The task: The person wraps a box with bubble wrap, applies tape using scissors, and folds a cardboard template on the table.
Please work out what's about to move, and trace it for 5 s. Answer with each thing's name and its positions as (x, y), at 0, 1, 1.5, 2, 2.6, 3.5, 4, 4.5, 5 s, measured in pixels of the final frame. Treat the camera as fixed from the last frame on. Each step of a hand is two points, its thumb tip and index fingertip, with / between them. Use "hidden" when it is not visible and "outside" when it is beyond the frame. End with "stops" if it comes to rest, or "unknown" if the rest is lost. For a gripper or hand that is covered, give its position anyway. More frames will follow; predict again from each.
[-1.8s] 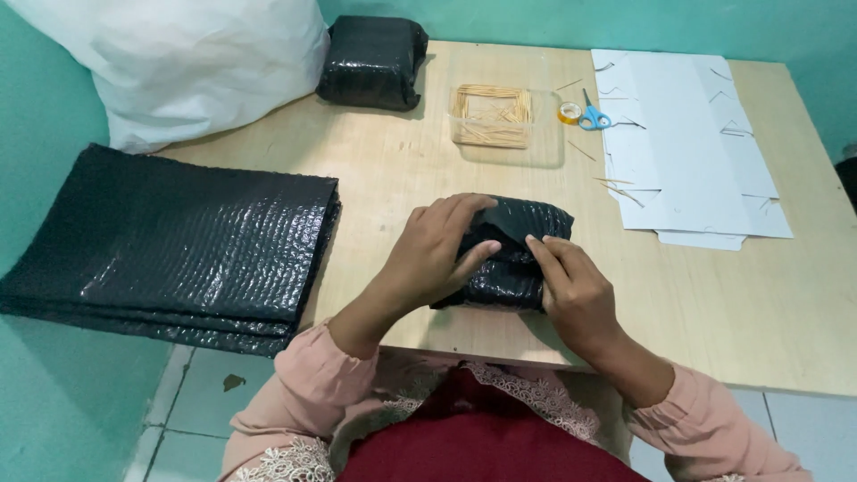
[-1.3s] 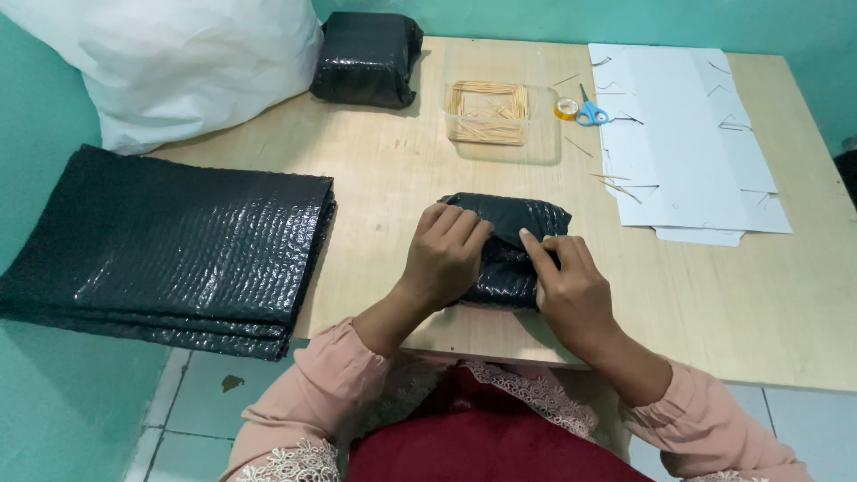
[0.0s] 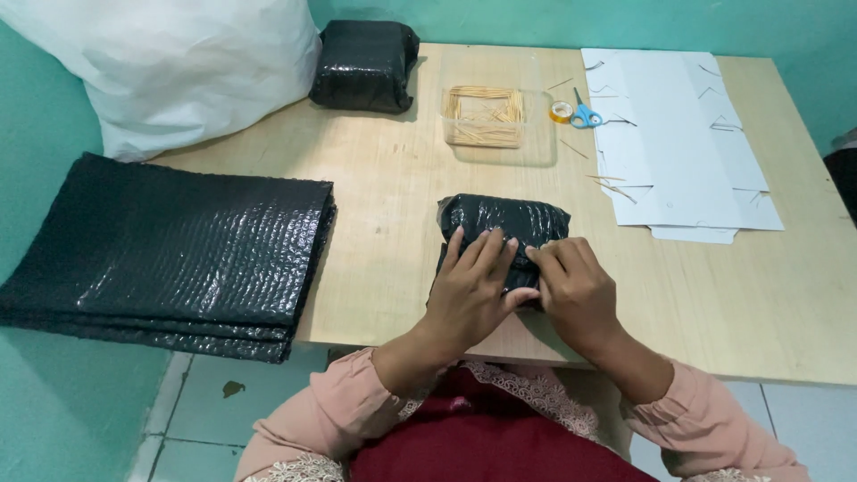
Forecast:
small yellow tape roll: (561, 111) (561, 111) (561, 111) (561, 111) (561, 111) (556, 115) (556, 171) (514, 255) (518, 269)
left hand: (536, 293)/(513, 243) (522, 282)/(506, 258) (522, 284)/(500, 282) (529, 283)/(512, 244) (532, 284)/(513, 241) (527, 296)/(512, 241) (531, 297)/(514, 242) (525, 291)/(506, 256) (517, 276)/(509, 250)
right hand: (541, 255)/(533, 254) (471, 234)/(467, 221) (447, 230)/(453, 229) (533, 264)/(529, 244) (553, 264)/(548, 259) (552, 125)/(567, 112) (555, 196)/(559, 182) (516, 275)/(516, 259) (541, 261)/(529, 250)

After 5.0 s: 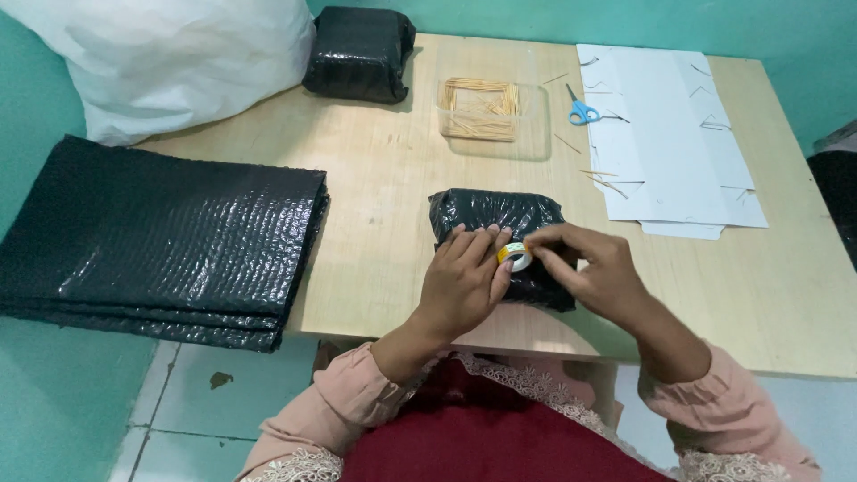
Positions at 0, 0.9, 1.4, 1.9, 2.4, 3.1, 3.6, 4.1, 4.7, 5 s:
left hand: (514, 264)/(506, 239) (512, 264)/(504, 241) (517, 270)/(508, 230) (521, 292)/(505, 234) (527, 287)/(510, 248) (524, 282)/(509, 252) stops
right hand: (538, 249)/(527, 239) (526, 262)/(514, 252) (535, 241)/(526, 234) (519, 240)/(515, 231) (513, 245)/(510, 235) (517, 245)/(511, 234) (521, 247)/(515, 237) (533, 248)/(522, 244) (534, 284)/(523, 287) (538, 305)/(529, 303)

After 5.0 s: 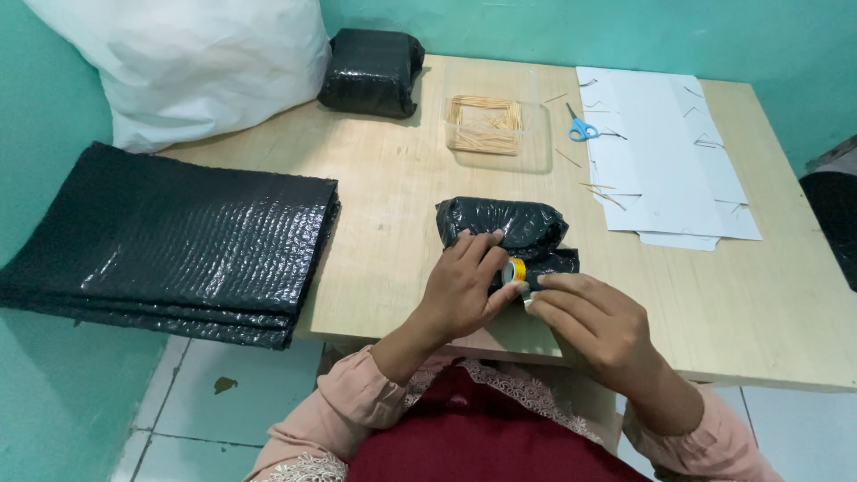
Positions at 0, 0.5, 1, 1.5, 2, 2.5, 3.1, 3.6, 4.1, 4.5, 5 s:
small yellow tape roll: (514, 270) (517, 269) (526, 279) (528, 306) (533, 301) (516, 307) (517, 288) (524, 290) (519, 291) stops
left hand: (522, 286)/(506, 263) (527, 284)/(507, 262) (514, 303)/(504, 267) (508, 283)/(504, 267) (508, 276)/(507, 252) (508, 279)/(498, 271) (518, 296)/(503, 275) (519, 286)/(503, 282) (512, 285)/(499, 286) (509, 289)/(494, 296) (507, 290)/(497, 299)
right hand: (536, 308)/(527, 307) (541, 264)/(546, 266) (553, 262)/(556, 263) (547, 286)/(550, 285) (551, 288)/(557, 292) (529, 268)/(532, 271) (513, 247)/(514, 248) (513, 244)/(518, 251) (519, 232)/(521, 233) (512, 229)/(513, 233) (512, 228)/(514, 233)

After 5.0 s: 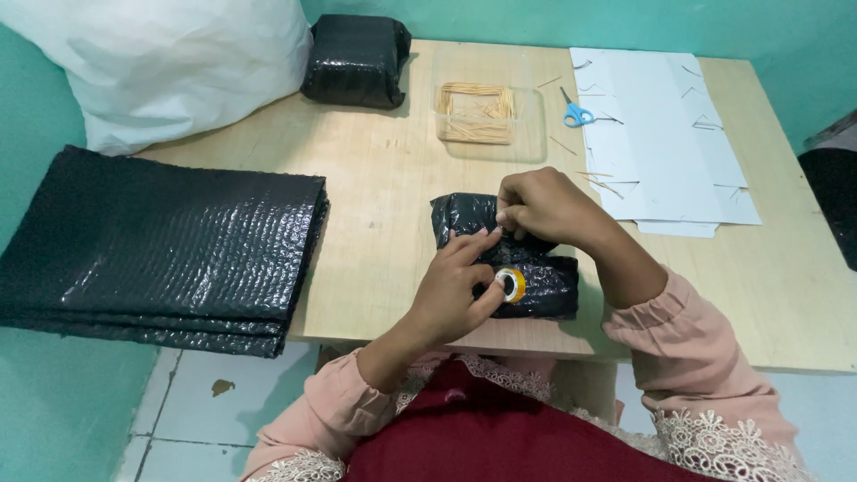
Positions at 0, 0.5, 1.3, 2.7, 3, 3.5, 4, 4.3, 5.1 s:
small yellow tape roll: (510, 284) (511, 285) (514, 286) (522, 273) (522, 265) (532, 258) (532, 203) (514, 240) (511, 270)
left hand: (501, 283)/(491, 292) (501, 286)/(492, 297) (500, 287)/(487, 298) (490, 300)/(484, 291) (497, 281)/(491, 265) (491, 266)/(486, 261) (496, 266)/(489, 252) (491, 263)/(493, 237) (495, 256)/(500, 235)
right hand: (504, 219)/(506, 223) (503, 222)/(508, 221) (501, 222)/(504, 221) (517, 268)/(532, 245) (519, 260)/(530, 236) (528, 254)/(540, 224) (524, 197)/(542, 171) (507, 239)/(524, 211) (502, 274)/(517, 246)

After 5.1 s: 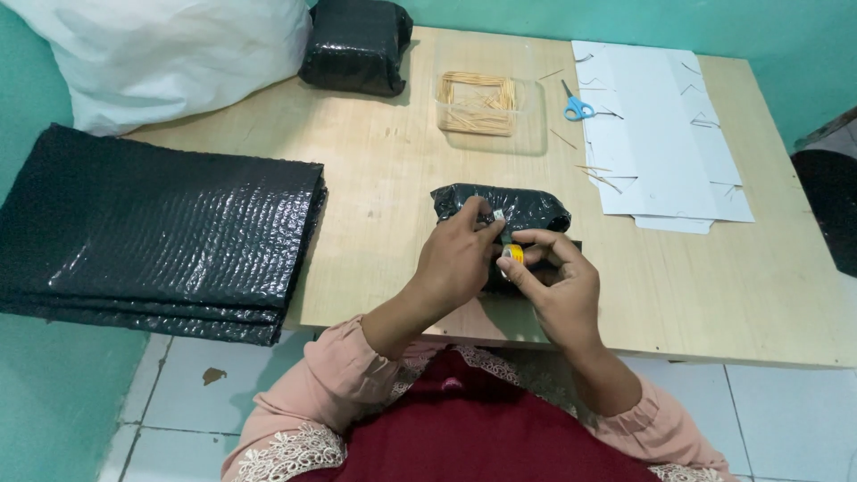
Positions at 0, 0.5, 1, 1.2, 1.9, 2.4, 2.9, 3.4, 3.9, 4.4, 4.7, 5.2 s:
small yellow tape roll: (512, 258) (507, 273) (507, 288) (498, 304) (499, 308) (498, 310) (499, 310) (498, 314) (501, 316) (501, 328) (494, 319) (493, 319)
left hand: (496, 245)/(500, 224) (494, 236)/(502, 228) (492, 239)/(500, 230) (489, 239)/(498, 228) (492, 237)/(498, 239) (499, 246)/(495, 240) (497, 245)/(491, 245) (503, 259)/(497, 235) (511, 255)/(515, 214) (508, 310)/(488, 312) (507, 347)/(483, 313) (502, 340)/(503, 328)
right hand: (503, 262)/(518, 235) (502, 286)/(514, 248) (508, 303)/(515, 257) (499, 317)/(506, 270) (496, 324)/(506, 273) (499, 328)/(506, 275) (496, 331)/(512, 273) (496, 333)/(507, 278) (500, 334)/(506, 281) (511, 333)/(512, 291) (517, 335)/(518, 294) (576, 181)/(574, 173)

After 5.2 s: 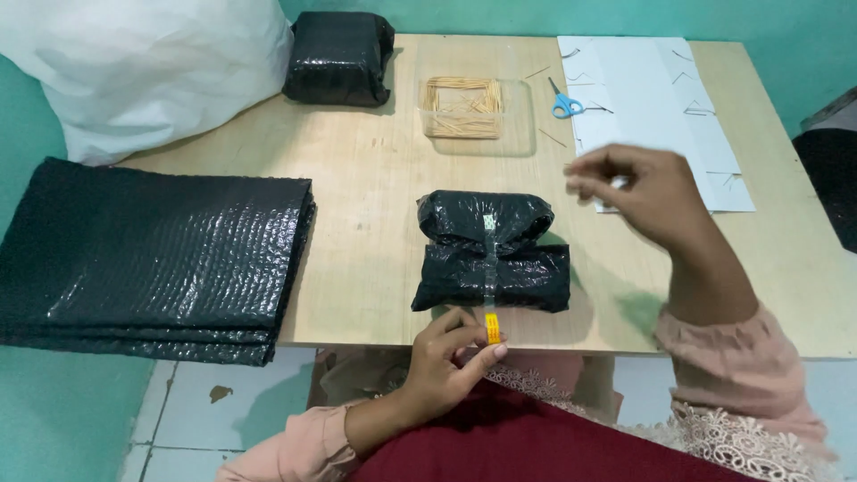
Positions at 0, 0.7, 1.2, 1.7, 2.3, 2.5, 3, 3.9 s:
blue-handled scissors: (562, 102) (555, 98) (580, 77) (554, 307) (538, 322) (533, 320) (525, 318) (522, 311)
left hand: (503, 350)/(503, 336) (492, 344)/(489, 334) (488, 345)/(482, 335) (491, 343)/(486, 335) (491, 344)/(487, 334) (492, 343)/(487, 335) (493, 341)/(489, 337) (488, 344)/(483, 340)
right hand: (570, 184)/(568, 175) (564, 105)/(564, 103) (579, 93)/(588, 79) (569, 329)/(545, 315) (559, 337)/(550, 328) (550, 337)/(544, 327) (539, 336)/(539, 328) (539, 325)/(538, 318)

